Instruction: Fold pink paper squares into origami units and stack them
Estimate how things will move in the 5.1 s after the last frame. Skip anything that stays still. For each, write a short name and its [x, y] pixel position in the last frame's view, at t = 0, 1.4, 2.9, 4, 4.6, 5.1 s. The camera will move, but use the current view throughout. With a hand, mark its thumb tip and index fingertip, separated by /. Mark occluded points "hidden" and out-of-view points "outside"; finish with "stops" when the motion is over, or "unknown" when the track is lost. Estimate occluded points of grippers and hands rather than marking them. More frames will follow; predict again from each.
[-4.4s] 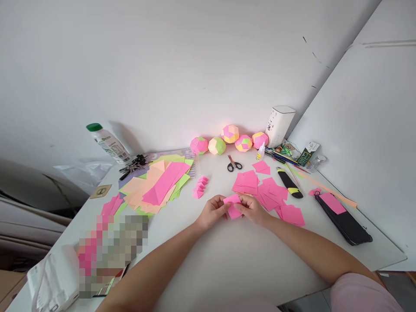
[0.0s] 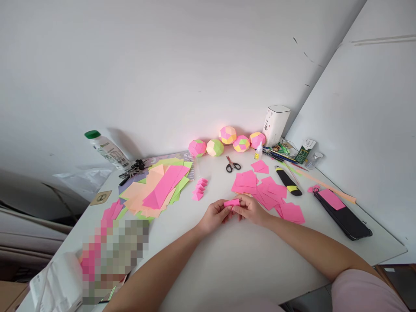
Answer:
left hand: [232, 206]/[232, 210] [234, 210]/[232, 215] [230, 205]/[226, 209] [230, 204]/[229, 205] [232, 206]/[231, 202] [231, 205]/[231, 202]

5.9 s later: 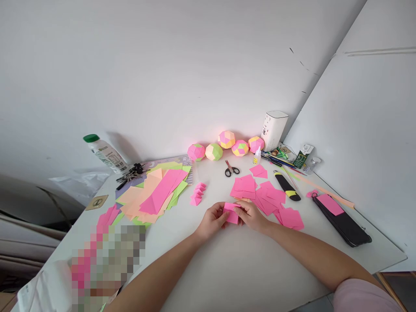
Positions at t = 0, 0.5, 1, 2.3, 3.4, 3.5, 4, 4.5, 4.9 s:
left hand: [230, 211]/[231, 209] [224, 203]/[225, 209] [226, 206]/[227, 215] [230, 210]/[230, 215] [231, 211]/[231, 220] stops
right hand: [234, 208]/[232, 213] [236, 213]/[233, 206] [232, 212]/[232, 216] [233, 209]/[236, 211] [234, 207]/[237, 213] [233, 207]/[238, 213] [234, 207]/[236, 214] [232, 211]/[238, 216] [232, 210]/[240, 215]

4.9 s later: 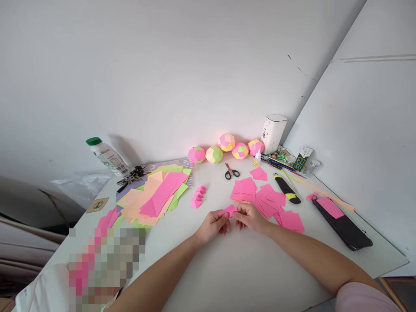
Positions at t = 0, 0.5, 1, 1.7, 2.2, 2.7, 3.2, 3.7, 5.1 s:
left hand: [230, 213]/[229, 225] [232, 216]/[230, 225] [232, 223]/[229, 226] [234, 221]/[228, 223] [231, 213]/[227, 218] [228, 209]/[220, 212] [226, 206]/[224, 207] [231, 214]/[228, 215] [230, 215]/[236, 210]
right hand: [232, 213]/[240, 218] [232, 213]/[239, 220] [235, 222]/[237, 224] [233, 220]/[234, 221] [234, 213]/[235, 216] [233, 214]/[234, 216] [236, 214]/[233, 205] [234, 211]/[236, 215] [233, 213]/[235, 216]

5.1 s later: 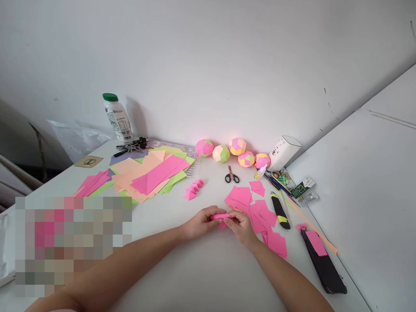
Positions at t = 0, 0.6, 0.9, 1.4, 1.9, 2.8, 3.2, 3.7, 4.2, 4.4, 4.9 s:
pink paper square: [222, 218] [221, 220] [221, 219] [221, 221] [221, 219] [222, 224] [223, 224] [223, 225] [223, 224] [222, 228] [224, 225]
left hand: [222, 220]/[229, 217] [222, 219]/[229, 220] [222, 220]/[228, 221] [221, 220]/[227, 223] [223, 221]/[226, 218] [223, 218]/[221, 218] [223, 216]/[219, 219] [220, 215]/[216, 218] [221, 213]/[218, 214] [223, 220]/[220, 221] [220, 219]/[217, 219]

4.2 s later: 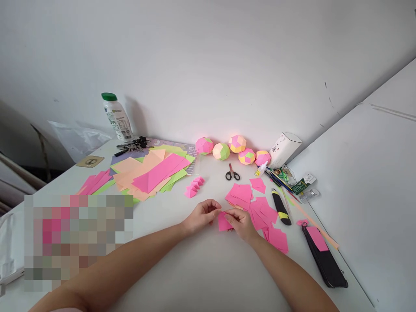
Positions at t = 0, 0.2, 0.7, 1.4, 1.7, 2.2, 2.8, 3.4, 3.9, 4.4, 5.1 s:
left hand: [222, 210]/[219, 211] [224, 217]/[221, 218] [221, 217]/[218, 217] [219, 211]/[215, 213] [221, 208]/[218, 208] [222, 209]/[218, 211] [219, 206]/[211, 205] [222, 215]/[225, 208] [223, 215]/[228, 214] [223, 217]/[227, 220] [223, 218]/[220, 226]
right hand: [225, 216]/[221, 217] [223, 218]/[220, 220] [230, 215]/[230, 220] [232, 212]/[233, 218] [232, 211]/[232, 216] [231, 212]/[229, 211] [224, 219]/[223, 215] [226, 215]/[228, 218] [228, 213]/[230, 214] stops

